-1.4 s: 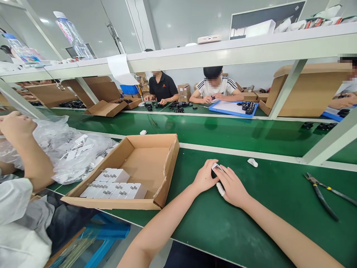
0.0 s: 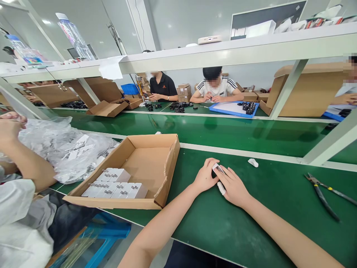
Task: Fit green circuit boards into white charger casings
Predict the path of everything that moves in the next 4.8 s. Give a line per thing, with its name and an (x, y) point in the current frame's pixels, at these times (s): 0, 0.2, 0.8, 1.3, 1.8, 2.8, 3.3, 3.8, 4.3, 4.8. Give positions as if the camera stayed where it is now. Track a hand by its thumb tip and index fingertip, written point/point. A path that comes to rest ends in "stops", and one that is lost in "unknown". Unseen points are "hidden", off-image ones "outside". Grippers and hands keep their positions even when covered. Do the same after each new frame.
white charger casing: (216, 169) (216, 169) (217, 170) (218, 171) (218, 171) (202, 161) (195, 159) (197, 159) (204, 156) (208, 159)
green circuit board with white padding: (158, 133) (158, 133) (158, 133) (158, 133) (158, 133) (158, 133) (158, 133) (177, 142) (201, 191) (213, 211)
left hand: (219, 176)/(220, 163) (218, 176)/(220, 163) (218, 176)/(221, 164) (218, 177)/(222, 165) (218, 178)/(221, 164) (207, 168)/(204, 157) (200, 164)/(194, 155) (203, 164)/(196, 154) (209, 162)/(200, 151) (210, 165)/(205, 162)
right hand: (223, 182)/(215, 169) (222, 183)/(215, 169) (222, 182)/(215, 170) (221, 181)/(216, 172) (221, 182)/(216, 174) (223, 171)/(220, 164) (198, 143)/(202, 135) (206, 146)/(207, 138) (240, 179)/(221, 169) (232, 177)/(227, 170)

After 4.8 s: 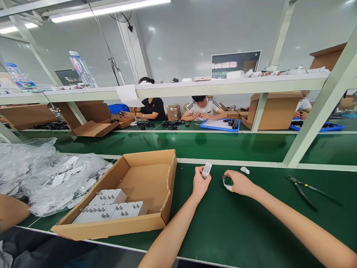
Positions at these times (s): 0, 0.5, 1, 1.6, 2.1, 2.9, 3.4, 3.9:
white charger casing: (206, 170) (221, 184) (222, 187) (223, 190) (223, 189) (223, 188) (223, 189) (226, 190)
green circuit board with white padding: (228, 181) (236, 172) (241, 171) (243, 172) (241, 173) (240, 168) (237, 169) (240, 167)
left hand: (209, 175)/(204, 173) (222, 186)/(223, 174) (226, 191)/(222, 176) (228, 194)/(224, 179) stops
right hand: (230, 185)/(224, 179) (232, 193)/(234, 180) (232, 197)/(233, 183) (234, 197)/(232, 183) (232, 198)/(231, 183) (232, 195)/(233, 180) (232, 196)/(233, 181) (233, 190)/(231, 175)

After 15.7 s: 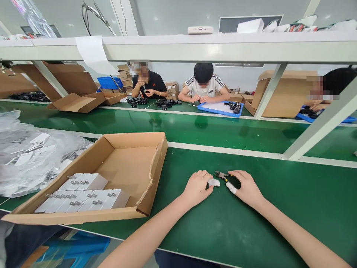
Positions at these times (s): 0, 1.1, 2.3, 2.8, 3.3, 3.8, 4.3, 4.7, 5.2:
black and yellow cutting pliers: (228, 179) (225, 184) (227, 185) (227, 186) (227, 185) (228, 187) (226, 188) stops
right hand: (230, 182)/(228, 174) (229, 190)/(224, 181) (227, 194)/(228, 186) (232, 188)/(228, 188) (231, 187)/(230, 189) (232, 190)/(232, 188) (224, 198)/(230, 189) (224, 196)/(227, 188) (224, 196)/(222, 186)

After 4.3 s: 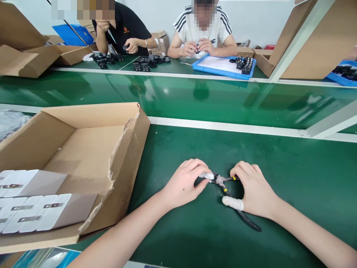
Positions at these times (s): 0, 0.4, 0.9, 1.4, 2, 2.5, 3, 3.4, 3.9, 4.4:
black and yellow cutting pliers: (229, 185) (229, 186) (228, 185) (227, 187) (233, 185) (234, 183) (236, 182) (233, 183) stops
left hand: (206, 179)/(212, 176) (205, 179)/(211, 170) (204, 179)/(211, 173) (205, 180)/(211, 175) (209, 180)/(210, 176) (208, 181)/(213, 178) (212, 178)/(215, 175) (209, 173)/(211, 169) (208, 171)/(210, 170) (187, 168)/(197, 164)
right hand: (225, 194)/(233, 182) (226, 191)/(230, 181) (225, 192)/(222, 179) (227, 191)/(220, 180) (229, 189)/(229, 185) (231, 187)/(233, 185) (239, 182)/(235, 186) (236, 181)/(232, 185) stops

